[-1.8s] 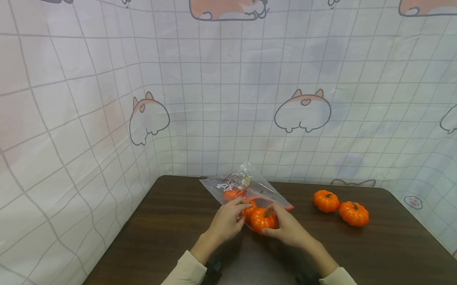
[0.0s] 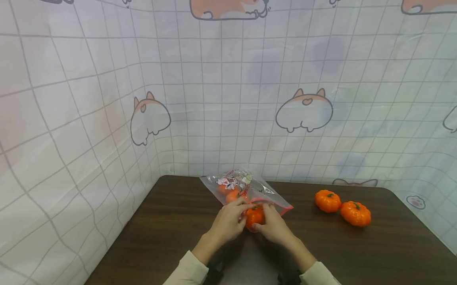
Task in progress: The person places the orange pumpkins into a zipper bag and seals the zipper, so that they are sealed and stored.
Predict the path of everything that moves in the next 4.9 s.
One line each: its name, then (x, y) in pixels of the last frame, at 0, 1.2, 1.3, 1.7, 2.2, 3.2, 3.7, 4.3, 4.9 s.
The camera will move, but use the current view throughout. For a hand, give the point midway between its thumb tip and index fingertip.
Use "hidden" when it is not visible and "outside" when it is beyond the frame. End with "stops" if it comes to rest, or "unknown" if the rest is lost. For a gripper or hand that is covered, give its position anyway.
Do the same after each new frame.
small orange pumpkin: (356, 214) (356, 214) (356, 214) (356, 214) (356, 214) (356, 214) (356, 215) (356, 214) (354, 200)
right hand: (253, 213) (260, 215) (263, 212) (288, 194) (327, 188) (353, 202) (351, 204) (351, 204) (350, 192)

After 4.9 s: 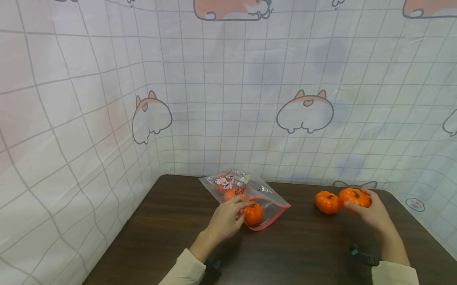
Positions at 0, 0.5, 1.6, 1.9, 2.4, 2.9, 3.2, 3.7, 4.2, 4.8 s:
small orange pumpkin: (354, 200) (334, 189) (278, 220) (275, 218) (275, 217) (269, 217) (271, 215) (273, 212) (268, 213) (273, 212)
right hand: (349, 193) (329, 182) (274, 213) (274, 212) (273, 212) (268, 215) (270, 214) (273, 210) (269, 211) (273, 211)

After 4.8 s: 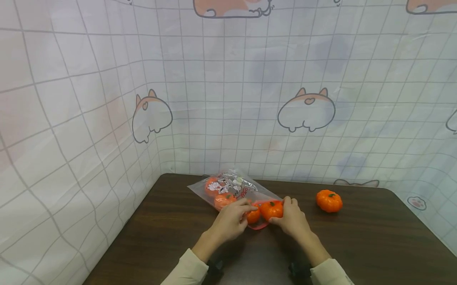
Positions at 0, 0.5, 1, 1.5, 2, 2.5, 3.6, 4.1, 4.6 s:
clear zipper bag with red seal: (237, 195) (236, 195) (235, 195) (236, 196) (245, 198) stops
small orange pumpkin: (329, 201) (329, 201) (329, 201) (329, 201) (329, 201) (329, 201) (328, 203) (327, 202) (319, 196)
right hand: (274, 209) (275, 210) (277, 209) (292, 202) (314, 193) (332, 195) (323, 201) (323, 198) (316, 191)

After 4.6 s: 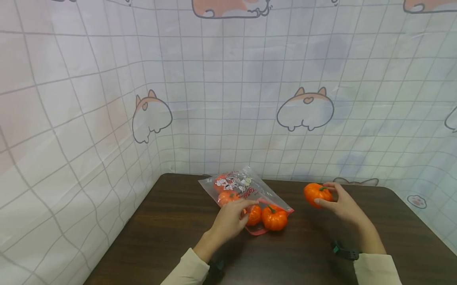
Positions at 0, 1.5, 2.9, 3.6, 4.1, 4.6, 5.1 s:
small orange pumpkin: (275, 219) (275, 219) (273, 213) (269, 202) (264, 198) (262, 197) (259, 195)
small orange pumpkin: (318, 195) (297, 236) (288, 234) (284, 220) (277, 217) (276, 214) (275, 212)
right hand: (315, 190) (294, 229) (284, 228) (281, 216) (278, 216) stops

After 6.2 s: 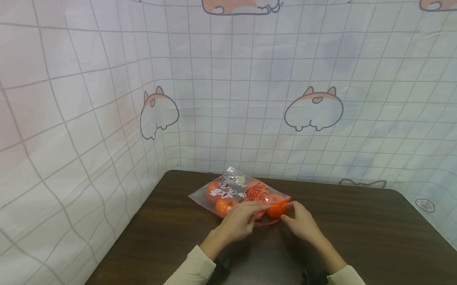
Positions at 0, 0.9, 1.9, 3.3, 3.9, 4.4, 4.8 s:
small orange pumpkin: (276, 207) (276, 206) (274, 206) (270, 198) stops
left hand: (260, 209) (265, 214) (255, 218) (260, 213) (262, 216) (252, 209) (249, 216)
right hand: (281, 209) (284, 207) (280, 209) (273, 208) (277, 202) (274, 200) (279, 197)

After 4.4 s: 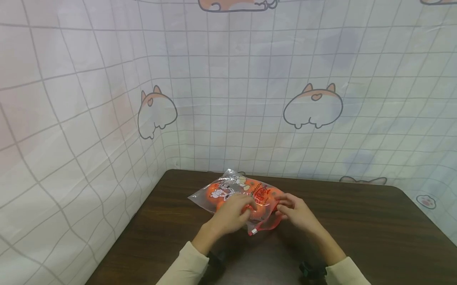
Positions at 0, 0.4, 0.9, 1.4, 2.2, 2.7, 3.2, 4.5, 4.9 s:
left hand: (251, 208) (248, 215) (260, 223) (264, 218) (272, 207) (272, 208) (272, 209) (271, 207) (269, 202)
right hand: (274, 199) (278, 195) (280, 195) (286, 194) (281, 208) (277, 210) (275, 208) (276, 213) (279, 213)

